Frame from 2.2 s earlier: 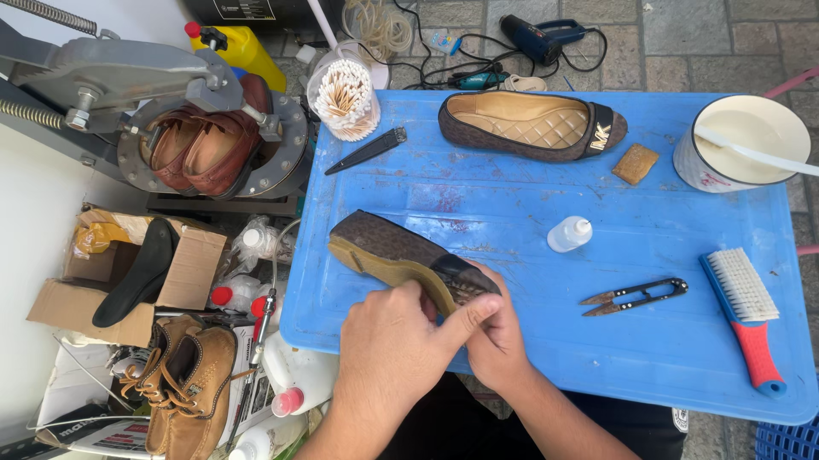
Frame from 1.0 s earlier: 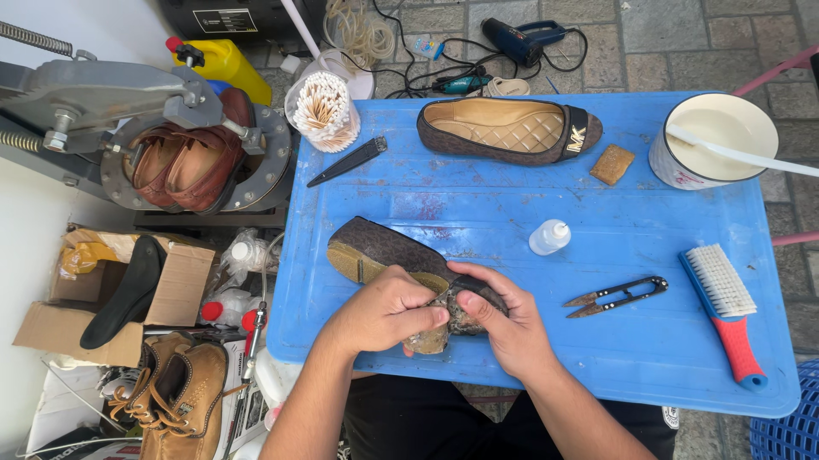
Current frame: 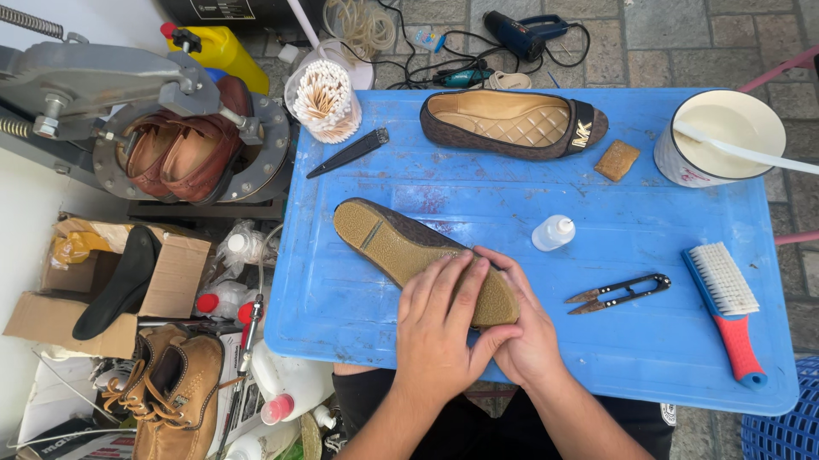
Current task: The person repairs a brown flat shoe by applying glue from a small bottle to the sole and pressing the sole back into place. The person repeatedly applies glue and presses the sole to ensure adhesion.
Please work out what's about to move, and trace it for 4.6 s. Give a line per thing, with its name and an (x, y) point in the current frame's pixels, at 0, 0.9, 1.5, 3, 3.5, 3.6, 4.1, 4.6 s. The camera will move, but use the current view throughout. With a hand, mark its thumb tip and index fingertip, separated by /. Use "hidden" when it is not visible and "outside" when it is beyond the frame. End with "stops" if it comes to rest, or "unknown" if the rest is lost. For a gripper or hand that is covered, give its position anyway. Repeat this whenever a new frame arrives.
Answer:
brown flat shoe: (422, 259) (413, 254) (410, 249) stops
small clear glue bottle: (553, 233) (553, 233) (553, 233) (553, 233) (503, 295) (494, 298) (481, 303) (482, 306)
left hand: (523, 329)/(480, 258) (490, 285)/(482, 280) (493, 267)/(442, 273) (459, 230)/(430, 255) (471, 225)/(440, 256) stops
right hand: (509, 274)/(479, 253) (498, 274)/(473, 253) (488, 282)/(463, 256) (537, 255)/(599, 200) (485, 323)/(492, 258) (476, 321)/(488, 278) (466, 322)/(472, 278) (464, 318)/(474, 282)

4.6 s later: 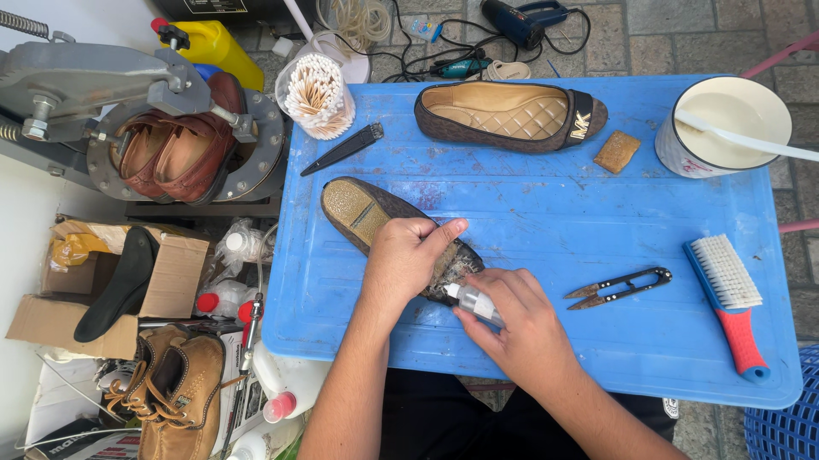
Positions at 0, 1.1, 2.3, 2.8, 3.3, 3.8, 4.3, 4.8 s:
small clear glue bottle: (477, 303) (593, 227) stops
black thread snips: (619, 287) (619, 287) (516, 302) (448, 288) (443, 291) (442, 294) (447, 291) (450, 290)
left hand: (464, 223)/(437, 256) (489, 239)/(443, 259) (437, 259)/(403, 270) (440, 257)/(418, 265) (439, 258)/(427, 265) (441, 253)/(427, 259) (442, 251)/(425, 262) (434, 244)/(428, 256)
right hand: (461, 315)/(469, 278) (576, 241)/(624, 198) (502, 316)/(508, 290) (449, 299)/(450, 276) (439, 297)/(438, 279) stops

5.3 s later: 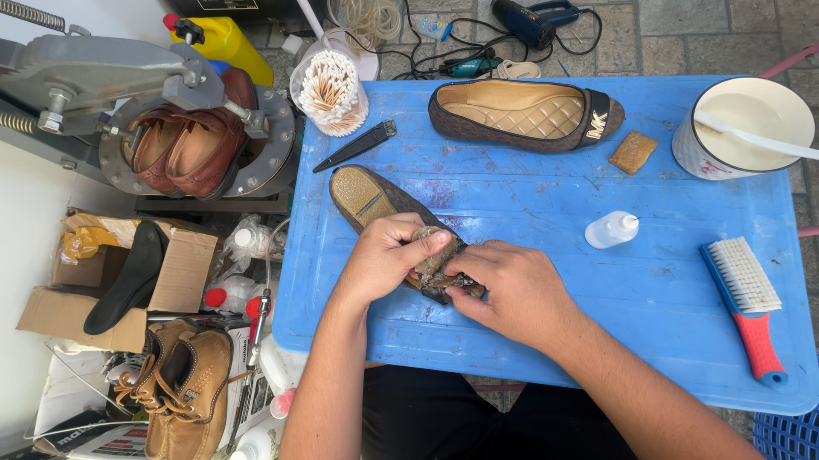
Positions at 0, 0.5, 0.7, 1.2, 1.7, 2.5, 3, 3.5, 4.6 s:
brown flat shoe: (402, 233) (404, 232) (406, 234) (408, 233) (403, 231) (399, 236) (406, 237) (407, 237) (409, 260)
black thread snips: (470, 284) (481, 284) (509, 267) (503, 260) (539, 274) (569, 279) stops
left hand: (445, 237)/(433, 258) (447, 238)/(435, 258) (447, 238)/(432, 261) (448, 239)/(431, 262) (464, 270)/(450, 256) (448, 267)/(441, 260) (469, 277)/(455, 261) (469, 280)/(455, 261) (466, 297)/(429, 277)
right hand: (453, 295)/(454, 274) (467, 296)/(468, 274) (485, 271)/(492, 255) (480, 265)/(485, 254) (520, 288)/(527, 263) (458, 323)/(475, 268) (469, 319)/(469, 300) (471, 318)/(465, 309) (452, 295)/(450, 282)

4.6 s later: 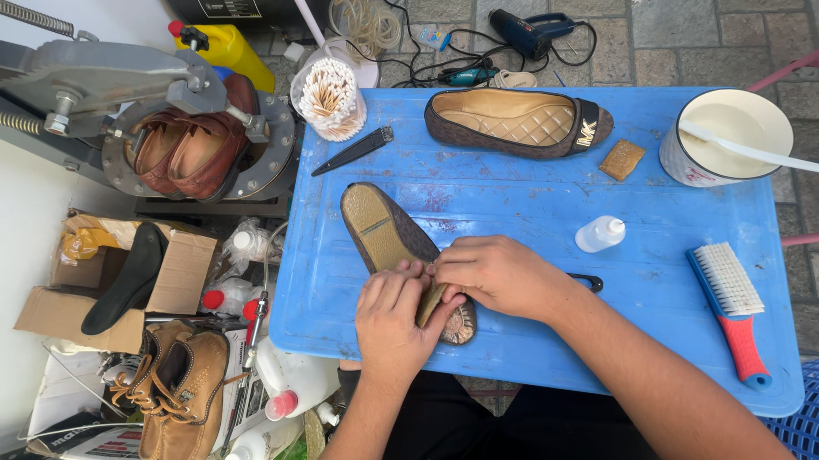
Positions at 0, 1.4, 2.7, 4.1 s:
brown flat shoe: (406, 261) (407, 245) stops
small clear glue bottle: (599, 234) (599, 234) (502, 267) (466, 300)
left hand: (461, 297)/(425, 277) (452, 254)/(459, 258) (446, 240)/(460, 250) (447, 233)/(462, 248)
right hand: (448, 295)/(446, 282) (455, 305)/(455, 228) (500, 289)/(499, 252) (466, 324)/(458, 284)

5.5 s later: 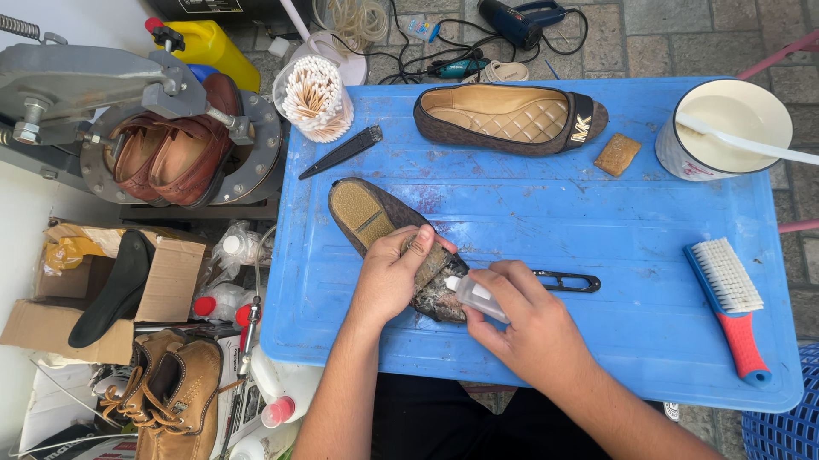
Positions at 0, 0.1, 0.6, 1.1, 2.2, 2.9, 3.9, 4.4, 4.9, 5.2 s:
brown flat shoe: (401, 249) (401, 250) (400, 249) (400, 249) (399, 249) (398, 249) (400, 250) (395, 251) (388, 263) (380, 265)
small clear glue bottle: (479, 295) (483, 296) (487, 289) (482, 293) (471, 293) (483, 288) (464, 315) (565, 206) stops
left hand: (432, 227)/(451, 250) (433, 227)/(451, 250) (429, 225)/(451, 249) (422, 220)/(446, 245) (424, 221)/(448, 246) (423, 222)/(448, 247) (429, 225)/(451, 249) (472, 307)/(461, 268) (424, 326)/(414, 301) (412, 303)/(404, 296)
right hand: (470, 313)/(472, 274) (470, 309)/(478, 274) (471, 299)/(488, 269) (468, 306)/(483, 272) (459, 304)/(475, 270) (467, 298)/(487, 268) (456, 330)/(460, 296) (559, 223)/(597, 170) (469, 333)/(457, 284) (427, 303)/(407, 282)

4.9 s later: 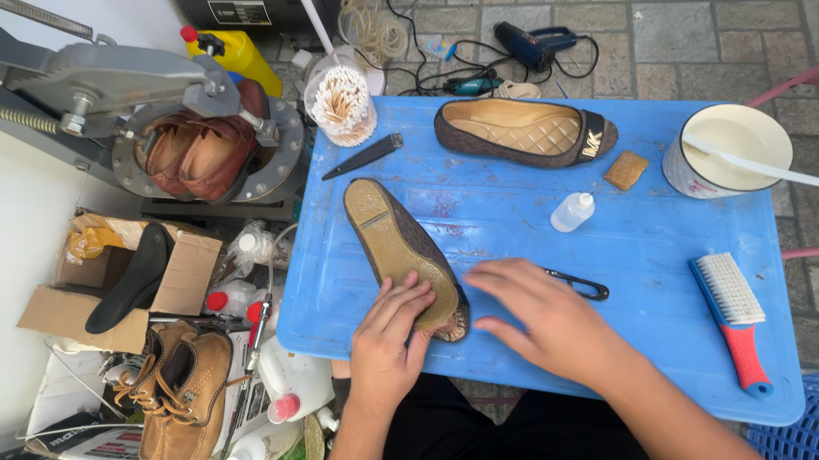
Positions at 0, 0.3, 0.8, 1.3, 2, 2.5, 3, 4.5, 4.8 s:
brown flat shoe: (406, 259) (399, 261) (391, 261) (391, 260) (394, 258) (422, 234) stops
left hand: (438, 322)/(429, 297) (428, 297)/(420, 292) (453, 305)/(371, 266) (455, 309)/(379, 264) (458, 308)/(388, 271) (454, 287)/(446, 268) (466, 273)/(463, 258) (459, 271)/(454, 250) (458, 270)/(454, 251)
right hand: (483, 329)/(474, 281) (442, 299)/(424, 278) (427, 290)/(418, 278) (407, 282)/(416, 270) (423, 287)/(415, 274) (460, 292)/(443, 269) (457, 266)/(449, 257) (448, 226)/(443, 231) (445, 235)/(436, 229)

